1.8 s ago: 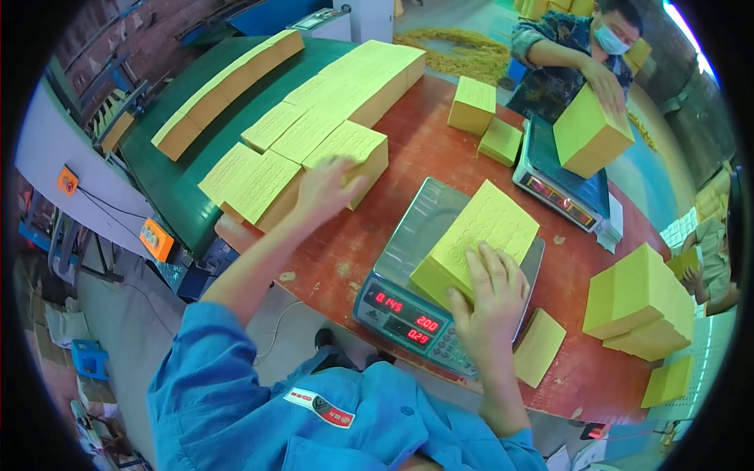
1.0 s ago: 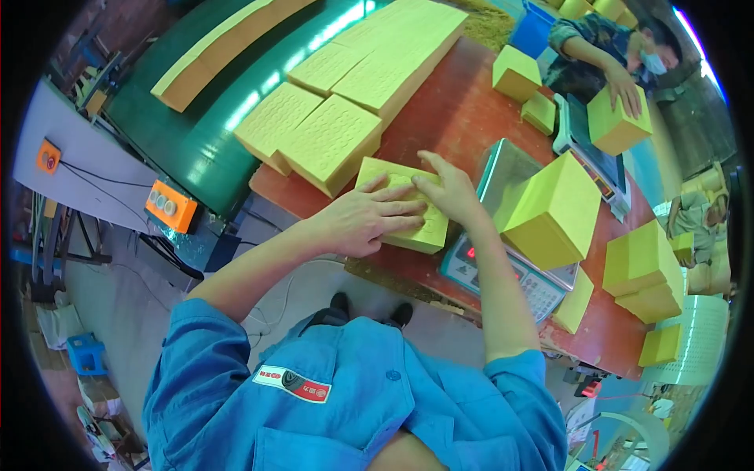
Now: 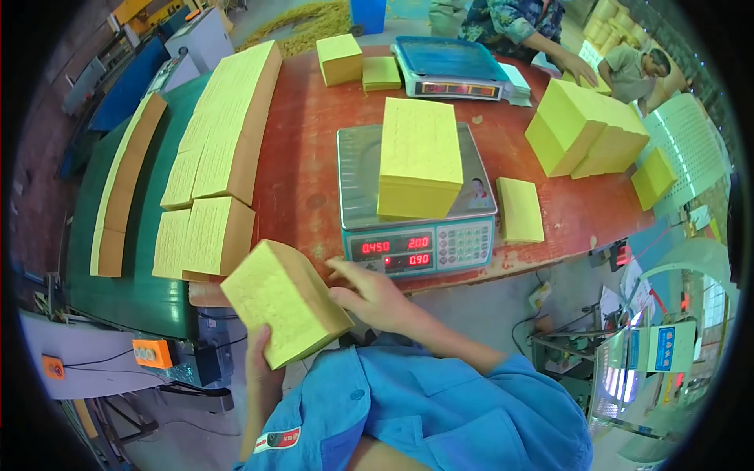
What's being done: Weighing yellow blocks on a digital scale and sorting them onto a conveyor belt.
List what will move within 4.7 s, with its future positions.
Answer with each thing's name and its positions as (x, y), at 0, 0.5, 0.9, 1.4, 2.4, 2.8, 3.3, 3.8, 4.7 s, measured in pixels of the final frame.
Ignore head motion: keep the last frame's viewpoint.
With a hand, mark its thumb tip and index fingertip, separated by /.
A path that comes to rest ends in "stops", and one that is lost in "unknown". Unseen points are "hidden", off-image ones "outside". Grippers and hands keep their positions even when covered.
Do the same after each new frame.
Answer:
yellow paper block: (419, 159) (419, 159) (419, 159) (419, 159) (419, 159) (419, 159) (419, 159) (419, 159) (454, 194)
yellow paper block: (285, 301) (387, 91) (389, 103) (402, 109) (393, 96) (393, 96) (393, 96) (393, 96) (402, 137)
left hand: (265, 330)/(260, 305) (373, 61)/(380, 72) (385, 73)/(386, 89) (333, 78)/(363, 95) (246, 274)/(266, 264) (294, 302)/(314, 290) (296, 249)/(318, 237) (337, 39)/(364, 61) (395, 93)/(407, 112)
right hand: (333, 295)/(332, 263) (467, 91)/(440, 97) (455, 110)/(437, 117) (472, 121)/(464, 112) (524, 246)/(506, 239) (510, 279)/(495, 273) (491, 273)/(477, 265) (478, 130)/(464, 121) (449, 228)/(420, 226)

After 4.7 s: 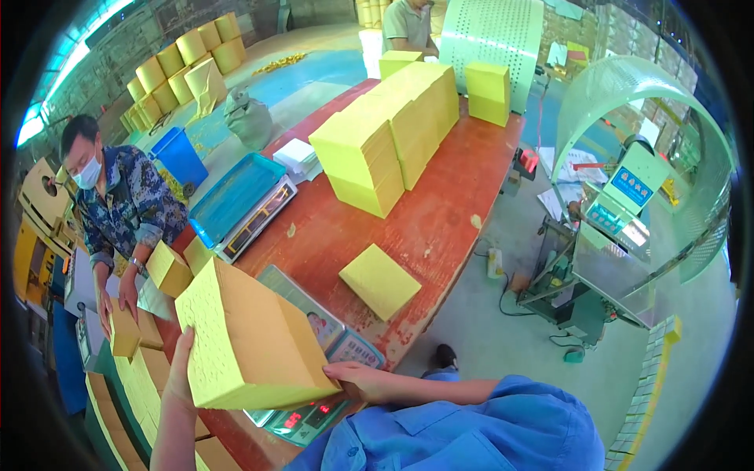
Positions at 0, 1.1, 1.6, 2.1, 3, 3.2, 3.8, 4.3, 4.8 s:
yellow paper block: (295, 353) (487, 134) (480, 117) stops
yellow paper block: (230, 336) (473, 104) (480, 91) stops
yellow paper block: (209, 465) (209, 465) (209, 465) (209, 465) outside (236, 466) (244, 353) (257, 359) (257, 359)
yellow paper block: (174, 422) (174, 422) (174, 422) (174, 422) (174, 422) (174, 422) (174, 422) (190, 428) outside
left hand: (187, 327)/(212, 321) (472, 94)/(462, 108) (485, 96)/(478, 104) (257, 422)/(247, 410) outside outside (250, 422)/(272, 411) (205, 432)/(176, 416) outside
right hand: (324, 368)/(308, 378) (501, 136)/(495, 138) (503, 164)/(497, 164) (352, 352)/(332, 364) outside outside/(233, 458) (275, 384)/(240, 362) (227, 470)/(196, 459) outside/(238, 456)

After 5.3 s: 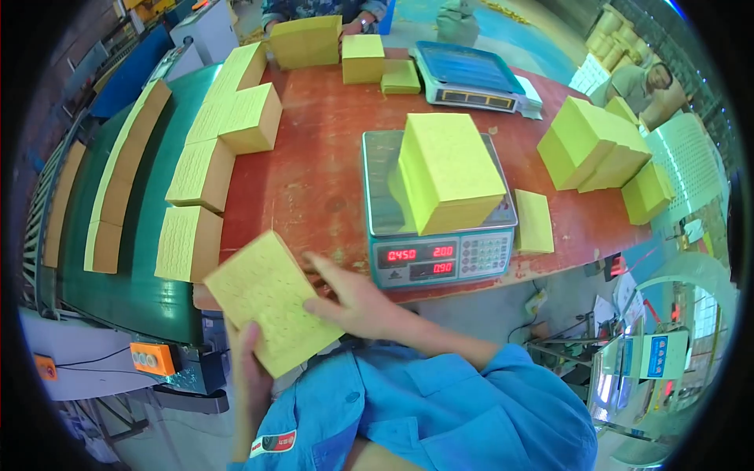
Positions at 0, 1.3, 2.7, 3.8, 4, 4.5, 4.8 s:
yellow paper block: (450, 173) (450, 173) (450, 173) (450, 173) (450, 173) (460, 197) (460, 204)
yellow paper block: (275, 303) (455, 122) (463, 99) (463, 99) (463, 99) (460, 134) (460, 140)
left hand: (251, 325)/(241, 294) (445, 97)/(422, 105) (261, 272)/(289, 257) (367, 147)/(372, 149) (421, 39)/(418, 58) (425, 101)/(424, 117) (433, 101)/(432, 119)
right hand: (306, 305)/(306, 256) (484, 116)/(466, 131) (571, 193)/(542, 178) (573, 228)/(551, 216) (502, 144)/(486, 136) (489, 192)/(487, 175) (464, 239)/(440, 237)

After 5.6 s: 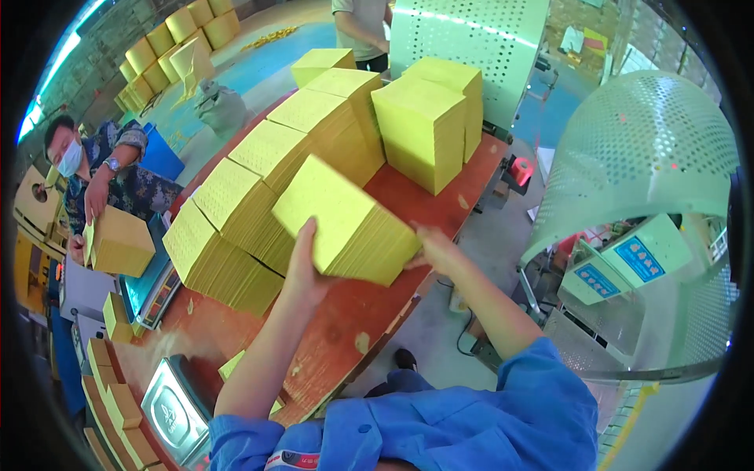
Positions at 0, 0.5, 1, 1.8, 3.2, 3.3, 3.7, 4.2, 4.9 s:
yellow paper block: (383, 247) (413, 190) (398, 185) stops
yellow paper block: (328, 214) (382, 149) (393, 148) stops
yellow paper block: (121, 408) (121, 408) (121, 408) (124, 404) (156, 448) (146, 424) (158, 416) stops
yellow paper block: (118, 318) (118, 318) (118, 318) (118, 318) (118, 318) (118, 318) (118, 318) (124, 307) (189, 465)
left hand: (311, 218)/(332, 219) (375, 137)/(379, 152) (201, 315)/(198, 293) (117, 398)/(105, 396) (159, 470)/(158, 446) (149, 446)/(144, 427) (150, 429)/(170, 435) (123, 302)/(111, 299) outside/(178, 469)
right hand: (415, 221)/(403, 230) (426, 214)/(435, 192) (322, 347)/(308, 344) outside outside/(150, 462) (163, 456)/(135, 439) (182, 449)/(156, 431) outside/(172, 465) outside/(145, 465)

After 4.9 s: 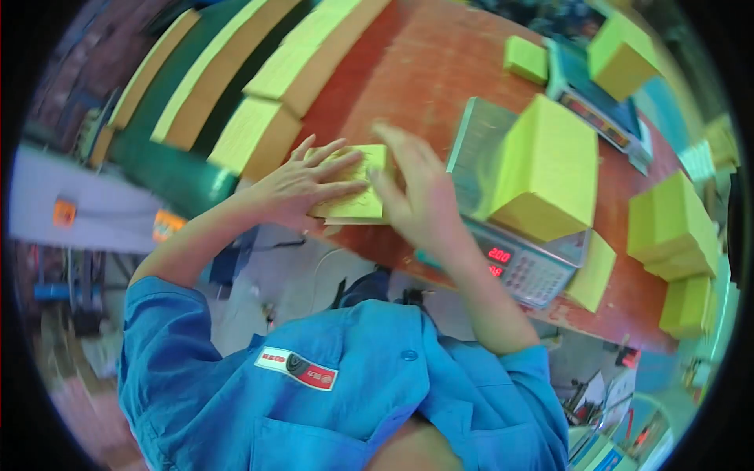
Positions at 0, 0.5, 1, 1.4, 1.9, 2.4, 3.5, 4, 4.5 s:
yellow paper block: (353, 185) (317, 231) (371, 217) (603, 136) (595, 143) (594, 151) (589, 167) stops
thin stack of yellow paper sheets: (593, 272) (593, 272) (593, 272) (593, 272) (593, 272) (593, 272) (576, 307) (595, 300) (599, 300)
left hand: (321, 222)/(364, 183) (281, 251)/(301, 235) (281, 229)/(331, 196) (598, 84)/(572, 90) (587, 100)/(550, 94) (548, 86)/(533, 84) (549, 325)/(570, 307) (578, 308)/(588, 267) (589, 296)/(595, 284)
right hand: (380, 171)/(384, 133) (333, 215)/(341, 205) (461, 256)/(436, 234) (625, 142)/(604, 146) (604, 149)/(585, 157) (601, 167)/(588, 155) (587, 333)/(595, 325) (586, 331)/(592, 318) (592, 323)/(601, 311)

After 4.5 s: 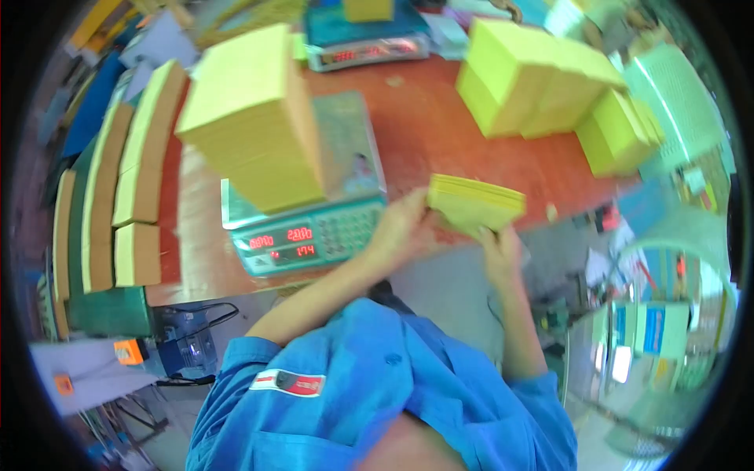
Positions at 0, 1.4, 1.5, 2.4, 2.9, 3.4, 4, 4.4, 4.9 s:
thin stack of yellow paper sheets: (475, 204) (266, 56) (268, 56) hidden hidden hidden (243, 71) (242, 53) (424, 108)
left hand: (436, 210)/(435, 194) (223, 62)/(227, 67) (225, 65)/(234, 63) (178, 261)/(184, 260) (176, 239)/(184, 234) (148, 177)/(158, 168) (223, 118)/(224, 87) (212, 95)/(219, 83) (420, 226)/(428, 200)
right hand: (482, 231)/(484, 213) (274, 47)/(295, 50) (275, 46)/(296, 49) (474, 187)/(466, 189) (447, 186)/(443, 185) (444, 190)/(440, 187) (442, 197)/(436, 196) (442, 190)/(435, 189) (486, 124)/(467, 101)

